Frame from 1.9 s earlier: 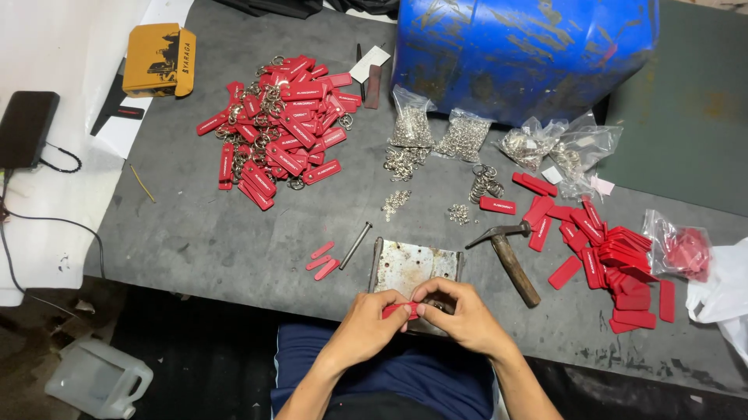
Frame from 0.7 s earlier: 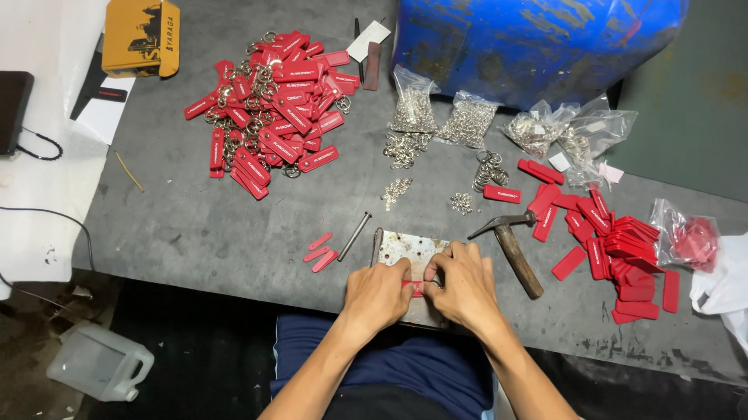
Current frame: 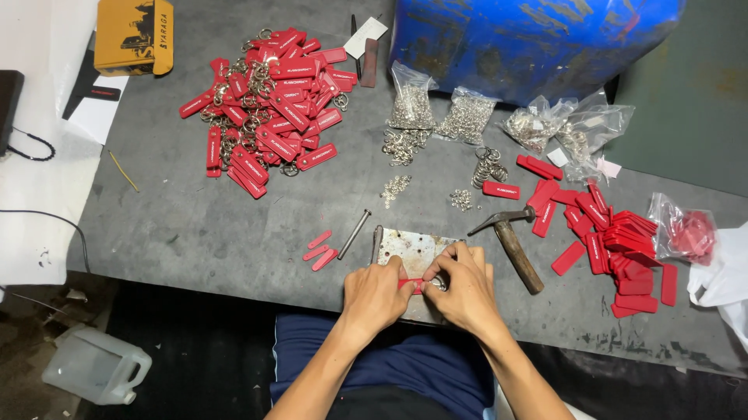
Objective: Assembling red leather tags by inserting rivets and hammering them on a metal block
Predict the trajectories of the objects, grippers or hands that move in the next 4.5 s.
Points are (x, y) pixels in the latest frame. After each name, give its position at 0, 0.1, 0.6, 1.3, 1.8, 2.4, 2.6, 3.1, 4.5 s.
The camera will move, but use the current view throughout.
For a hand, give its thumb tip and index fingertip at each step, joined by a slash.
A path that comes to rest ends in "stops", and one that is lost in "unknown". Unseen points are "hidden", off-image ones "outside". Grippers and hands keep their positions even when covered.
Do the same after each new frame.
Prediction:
red leather tag with key ring: (410, 286) (410, 286) (414, 287) (416, 289) (410, 287) (412, 286) (413, 287) (418, 281) (403, 270)
left hand: (412, 283)/(396, 282) (412, 283)/(397, 282) (414, 283)/(397, 280) (414, 284)/(399, 282) (412, 283)/(397, 283) (407, 281)/(398, 286) (405, 280)/(398, 286) (408, 285)/(403, 287) (352, 234)/(351, 230)
right hand: (424, 288)/(430, 283) (423, 289)/(429, 283) (424, 235)/(422, 232) (390, 205)/(394, 202) (423, 285)/(425, 285) (419, 288)/(427, 285) (422, 284)/(429, 283) (427, 287)/(427, 282) (421, 279)/(422, 266)

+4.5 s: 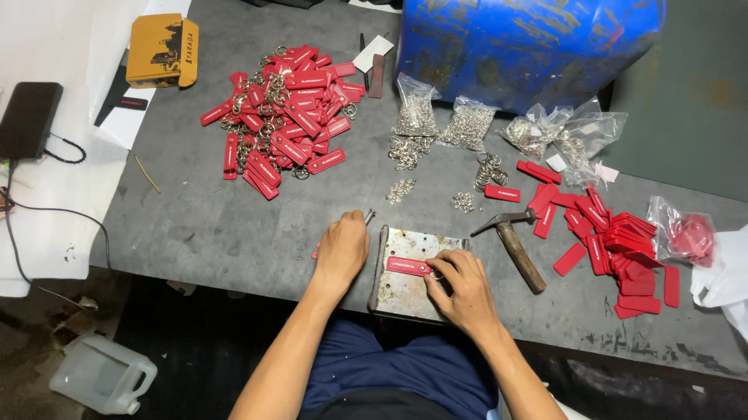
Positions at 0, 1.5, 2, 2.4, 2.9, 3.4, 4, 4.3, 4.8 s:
red leather tag with key ring: (408, 267) (417, 263) (414, 264) (412, 264) (409, 264) (422, 273) (429, 285) stops
hammer with wooden handle: (518, 251) (527, 246) (519, 292) (519, 281) (510, 251) (514, 257) stops
steel rivet punch: (361, 228) (428, 256) (431, 256) (431, 251) (355, 217) stops
left hand: (359, 233)/(358, 229) (419, 259)/(433, 258) (410, 258)/(431, 254) (420, 256)/(428, 252) (375, 223)/(372, 207) (421, 276)/(420, 277) (436, 283)/(444, 283) (434, 286)/(442, 283) (427, 280)/(430, 289)
right hand: (426, 275)/(427, 263) (532, 253)/(543, 250) (492, 324)/(506, 302) (512, 308)/(523, 298) (501, 270)/(518, 254) (444, 272)/(439, 272) (450, 275)/(437, 280) (447, 280)/(443, 275) (475, 265)/(452, 261)

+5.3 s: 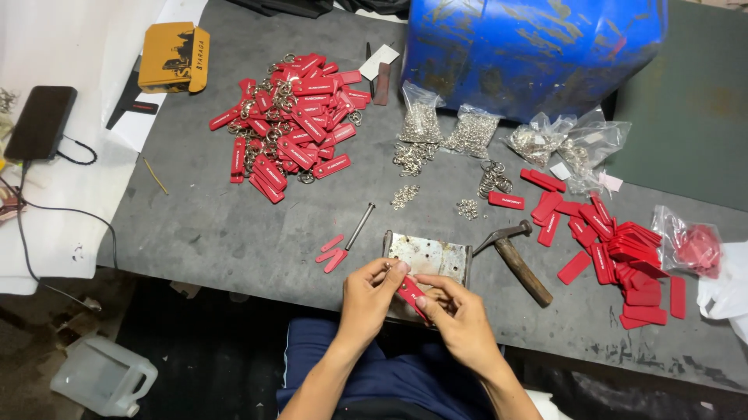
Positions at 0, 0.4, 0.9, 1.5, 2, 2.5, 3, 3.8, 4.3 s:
red leather tag with key ring: (411, 294) (389, 272) (319, 197) (228, 158) stops
red leather tag with white lettering: (574, 267) (574, 267) (574, 267) (574, 267) (574, 267) (571, 264) (539, 272) (421, 282) (420, 281)
left hand: (405, 266)/(408, 273) (361, 264)/(366, 262) (274, 184)/(269, 170) (318, 240)/(326, 235) (408, 272)/(414, 269) (451, 282)/(458, 274) (449, 279)/(456, 272) (426, 296)/(412, 279) (334, 262)/(338, 257)
right hand: (418, 300)/(413, 281) (404, 267)/(397, 263) (328, 194)/(325, 186) (401, 246)/(396, 238) (436, 288)/(429, 284) (555, 270)/(579, 270) (562, 285)/(551, 272) (439, 278)/(437, 259) (436, 283)/(434, 271)

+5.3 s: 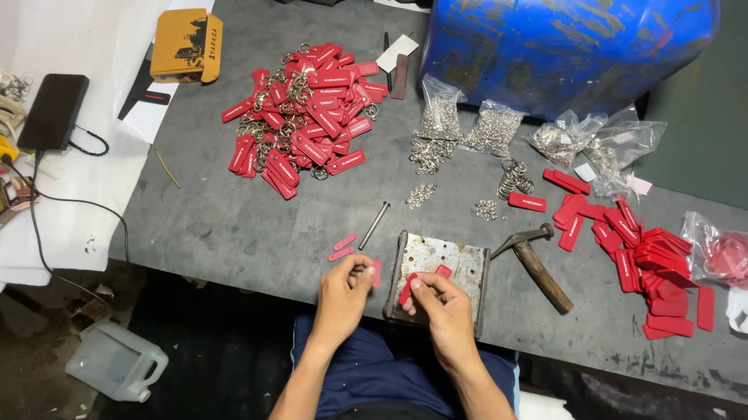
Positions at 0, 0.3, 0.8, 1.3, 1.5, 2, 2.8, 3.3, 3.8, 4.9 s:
red leather tag with white lettering: (438, 278) (438, 278) (438, 278) (438, 278) (438, 278) (438, 278) (438, 278) (438, 278) (441, 277) (444, 303)
narrow red leather strap: (408, 289) (411, 290) (426, 299) (432, 309) (434, 306) (431, 310) (449, 305) (439, 309) (466, 309) (472, 295)
narrow red leather strap: (376, 274) (368, 270) (356, 262) stops
left hand: (370, 271)/(373, 273) (364, 262)/(366, 251) (420, 303)/(421, 310) (430, 307)/(430, 312) (420, 307)/(421, 310) (411, 308)/(415, 311) (443, 300)/(448, 304) (436, 306)/(438, 308) (444, 285)/(433, 271) (456, 301)/(460, 299)
right hand: (413, 283)/(408, 280) (414, 290)/(420, 274) (431, 301)/(429, 294) (439, 306)/(431, 306) (455, 312)/(450, 303) (450, 310)/(447, 318) (459, 306)/(449, 306) (454, 323)/(445, 317) (479, 313)/(476, 312) (469, 297)/(475, 283)

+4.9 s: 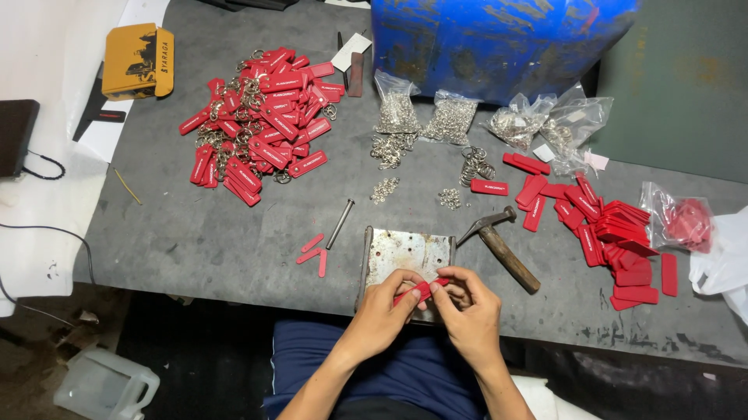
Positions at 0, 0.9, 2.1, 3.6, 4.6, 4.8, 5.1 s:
red leather tag with white lettering: (409, 295) (388, 290) (381, 274) (398, 287) (397, 288) stops
narrow red leather strap: (436, 285) (412, 279) (402, 258) (422, 270) (415, 273) stops
left hand: (420, 292)/(424, 290) (394, 289)/(400, 288) (386, 269)/(390, 269) (401, 282)/(408, 277) (398, 286)/(405, 281) (404, 288)/(413, 285) (401, 285)/(412, 290)
right hand: (434, 287)/(439, 272) (462, 260)/(468, 251) (423, 265)/(426, 264) (421, 274)/(418, 276) (428, 272)/(422, 263) (424, 274)/(419, 276) (423, 273)/(419, 275)

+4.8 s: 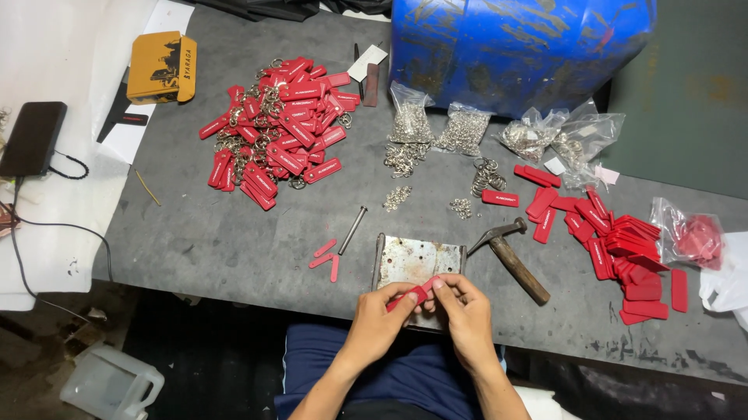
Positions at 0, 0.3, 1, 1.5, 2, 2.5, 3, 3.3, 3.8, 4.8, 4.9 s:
red leather tag with white lettering: (406, 300) (405, 299) (402, 291) (390, 279) (401, 265) (405, 254) (401, 249) (399, 249) (379, 245) (384, 255) (385, 258)
narrow red leather strap: (429, 285) (428, 284) (424, 276) (412, 264) (424, 249) (425, 239) (420, 233) (419, 233) (397, 227) (404, 236) (405, 241)
metal key ring: hidden hidden hidden hidden hidden (494, 185) (489, 185) (422, 237) (392, 235) (399, 244) (400, 248)
small metal clasp: hidden hidden hidden hidden hidden hidden hidden hidden (413, 165) (411, 230) (412, 236)
left hand: (416, 295)/(424, 293) (413, 293)/(423, 298) (406, 286)/(415, 291) (394, 274)/(401, 281) (405, 259)/(413, 267) (408, 248)/(414, 261) (406, 245)/(413, 252) (405, 245)/(412, 251) (383, 240)/(392, 247) (389, 250)/(395, 257) (391, 253)/(398, 260)
right hand: (435, 283)/(430, 284) (435, 281)/(430, 283) (431, 275)/(425, 279) (432, 262)/(425, 257) (444, 243)/(439, 239) (496, 188)/(499, 187) (497, 189)/(489, 189) (429, 231)/(422, 238) (413, 170)/(415, 165) (418, 232)/(417, 233) (418, 238)/(415, 238)

